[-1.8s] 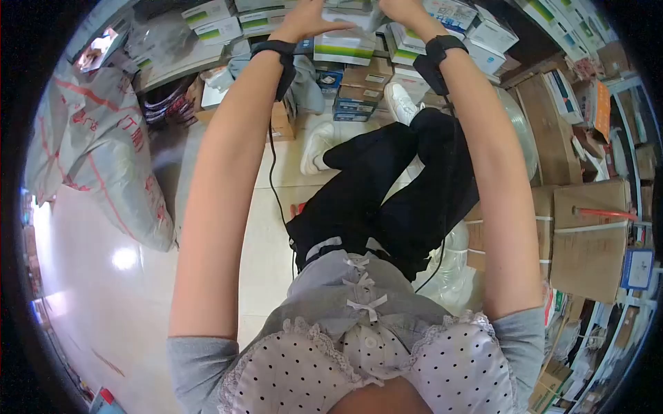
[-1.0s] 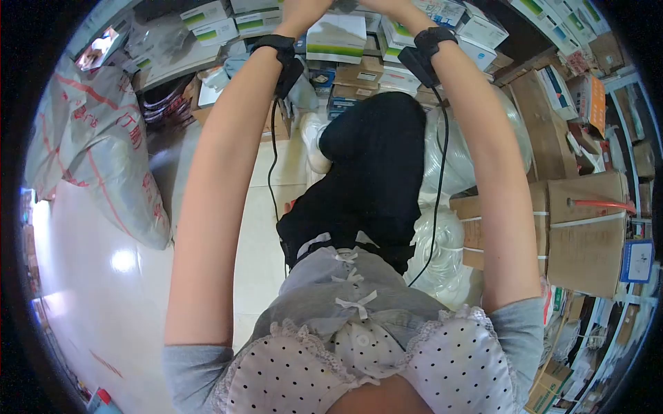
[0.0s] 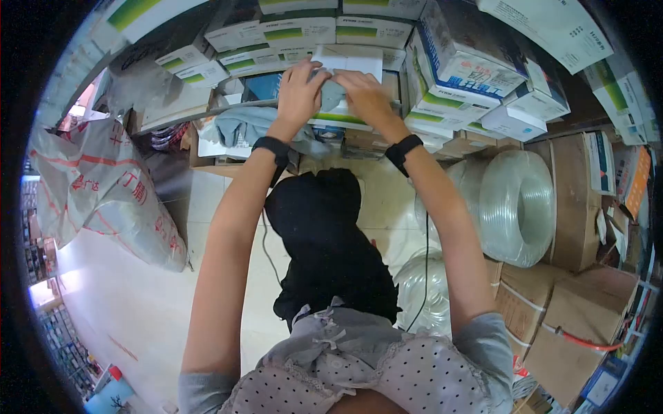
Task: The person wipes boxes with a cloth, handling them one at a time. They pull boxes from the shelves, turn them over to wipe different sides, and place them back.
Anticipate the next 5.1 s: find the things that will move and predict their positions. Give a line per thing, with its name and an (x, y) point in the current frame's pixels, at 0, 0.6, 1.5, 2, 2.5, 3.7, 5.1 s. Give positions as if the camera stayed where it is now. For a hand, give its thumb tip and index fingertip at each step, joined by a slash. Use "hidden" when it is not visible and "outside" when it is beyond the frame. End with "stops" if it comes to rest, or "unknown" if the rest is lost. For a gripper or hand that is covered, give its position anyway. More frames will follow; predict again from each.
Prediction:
light blue-grey wiping cloth: (329, 93) (356, 67) (338, 86) (337, 51) (330, 89) (332, 93) (321, 67)
left hand: (316, 85)/(328, 74) (351, 60)/(351, 44) (330, 101)/(328, 82) (327, 60)/(320, 41) (318, 102)/(316, 90) (317, 101)/(322, 77) (313, 71)/(311, 62)
right hand: (348, 92)/(336, 80) (360, 79)/(361, 68) (355, 68)/(377, 53) (354, 67)/(389, 62) (355, 67)/(388, 61) (357, 74)/(389, 67) (364, 66)/(388, 62)

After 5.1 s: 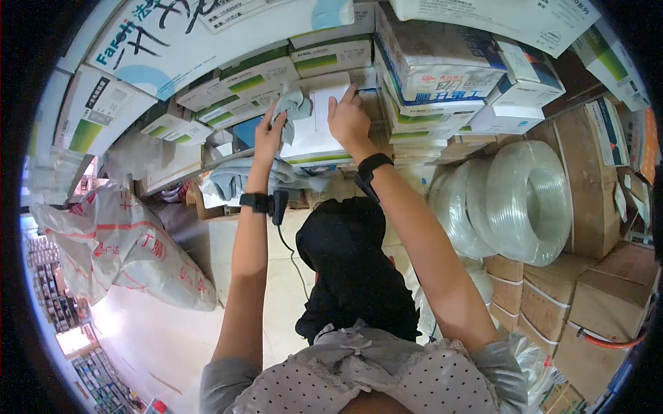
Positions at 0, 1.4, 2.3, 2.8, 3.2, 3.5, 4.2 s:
light blue-grey wiping cloth: (291, 109) (307, 107) (329, 84) (337, 107) (327, 79) (323, 109) (322, 110)
white and green product box: (316, 119) (330, 104) (315, 131) (315, 123) (313, 127) (313, 119) (312, 118)
left hand: (284, 116)/(280, 105) (294, 117)/(293, 104) (318, 90)/(317, 73) (326, 123)/(329, 97) (323, 91)/(321, 76) (313, 133)/(315, 111) (312, 132)/(310, 109)
right hand: (331, 98)/(356, 85) (332, 128)/(360, 94) (327, 118)/(331, 97) (333, 117)/(332, 107) (334, 114)/(335, 97) (331, 117)/(331, 118) (330, 116)/(331, 114)

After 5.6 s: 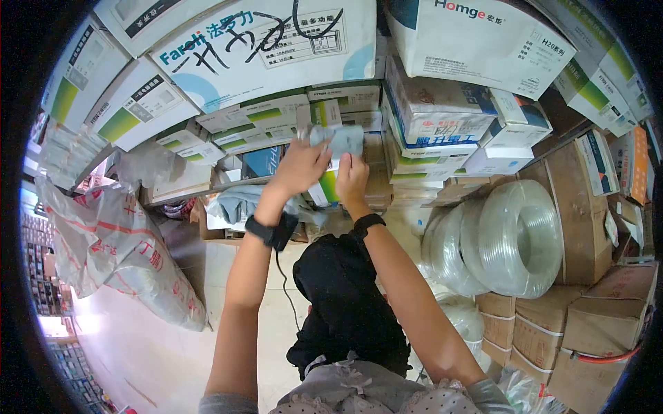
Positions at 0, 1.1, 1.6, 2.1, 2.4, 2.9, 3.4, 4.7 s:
light blue-grey wiping cloth: (339, 140) (337, 146) (336, 131) (335, 125) (335, 124) (335, 138) (332, 144) (346, 125)
white and green product box: (326, 155) (323, 152) (326, 161) (325, 161) (325, 164) (325, 159) (324, 157) (345, 162)
left hand: (330, 152)/(330, 139) (328, 164)/(326, 151) (327, 139)/(321, 141) (326, 135)/(322, 136) (327, 132)/(321, 138) (326, 149)/(322, 141) (324, 158)/(319, 153) (331, 129)/(333, 123)
right hand: (341, 155)/(343, 146) (342, 158)/(339, 159) (344, 154)/(345, 140) (344, 154)/(345, 139) (344, 153)/(347, 136) (343, 156)/(343, 145) (342, 157)/(340, 145) (383, 161)/(376, 153)

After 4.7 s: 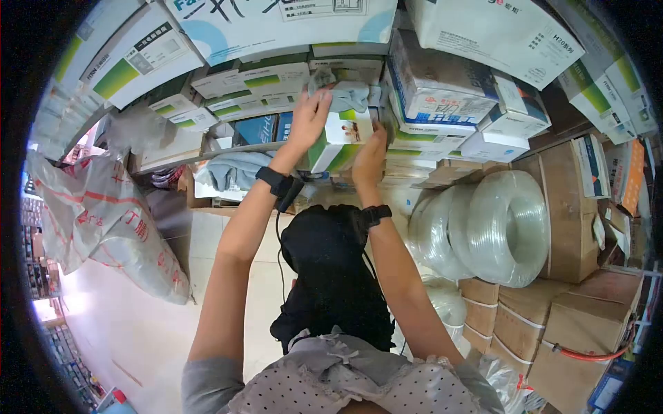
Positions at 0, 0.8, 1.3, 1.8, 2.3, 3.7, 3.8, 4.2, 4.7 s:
light blue-grey wiping cloth: (346, 95) (374, 107) (330, 108) (374, 114) (339, 143) (344, 113) (340, 122) (338, 161) (339, 116)
left hand: (331, 98)/(333, 92) (363, 109)/(367, 102) (322, 115)/(322, 111) (370, 115)/(360, 113) (329, 149)/(321, 147) (334, 114)/(335, 107) (334, 133)/(334, 128) (329, 161)/(333, 153) (330, 117)/(330, 116)
right hand: (380, 135)/(373, 126) (377, 151)/(370, 153) (359, 155)/(387, 132) (361, 156)/(391, 134) (360, 170)/(371, 133) (351, 176)/(356, 133) (354, 177)/(357, 132) (363, 164)/(356, 125) (354, 168)/(357, 120)

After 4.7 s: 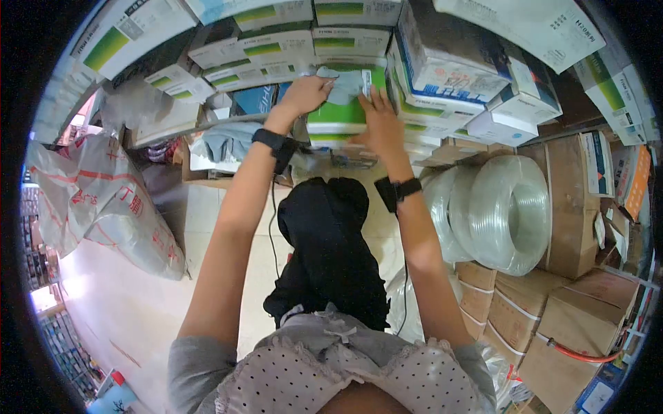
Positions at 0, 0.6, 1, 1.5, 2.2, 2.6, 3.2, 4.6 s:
light blue-grey wiping cloth: (342, 86) (346, 106) (347, 88) (333, 116) (346, 117) (357, 93) (354, 98) (309, 135)
left hand: (332, 87)/(332, 86) (346, 101)/(349, 93) (336, 87)/(338, 82) (325, 115)/(328, 105) (337, 117)/(343, 109) (362, 100)/(366, 95) (355, 110)/(356, 106) (302, 141)/(309, 116)
right hand: (356, 139)/(361, 90) (355, 143)/(359, 98) (354, 147)/(360, 101) (356, 147)/(361, 102) (366, 119)/(373, 73) (353, 133)/(381, 72) (353, 133)/(384, 73) (334, 144)/(324, 103)

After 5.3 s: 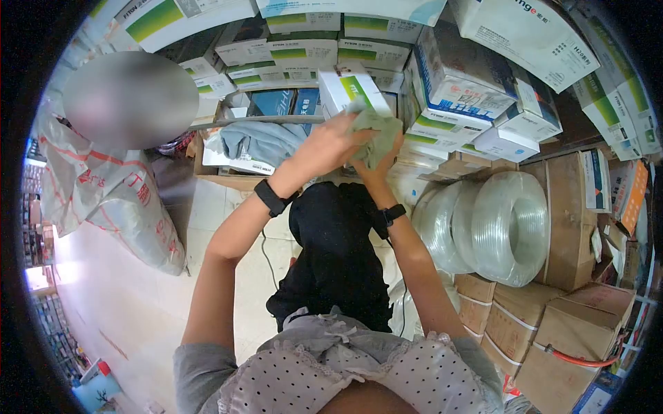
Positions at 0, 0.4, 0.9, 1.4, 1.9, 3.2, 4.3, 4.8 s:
light blue-grey wiping cloth: (376, 137) (369, 120) (378, 129) (335, 77) (361, 121) (332, 75) (368, 101) (309, 107)
white and green product box: (354, 103) (355, 114) (354, 111) (355, 117) (355, 114) (360, 107) (363, 104) (342, 102)
left hand: (359, 142)/(375, 130) (364, 114)/(373, 101) (372, 132)/(385, 120) (326, 81)/(331, 73) (339, 122)/(350, 112) (322, 71)/(322, 70) (363, 99)/(366, 86) (301, 107)/(300, 98)
right hand: (342, 155)/(393, 122) (343, 154)/(389, 129) (343, 164)/(380, 136) (345, 165)/(394, 135) (347, 162)/(389, 128) (350, 134)/(394, 102) (358, 141)/(403, 99) (360, 125)/(340, 71)

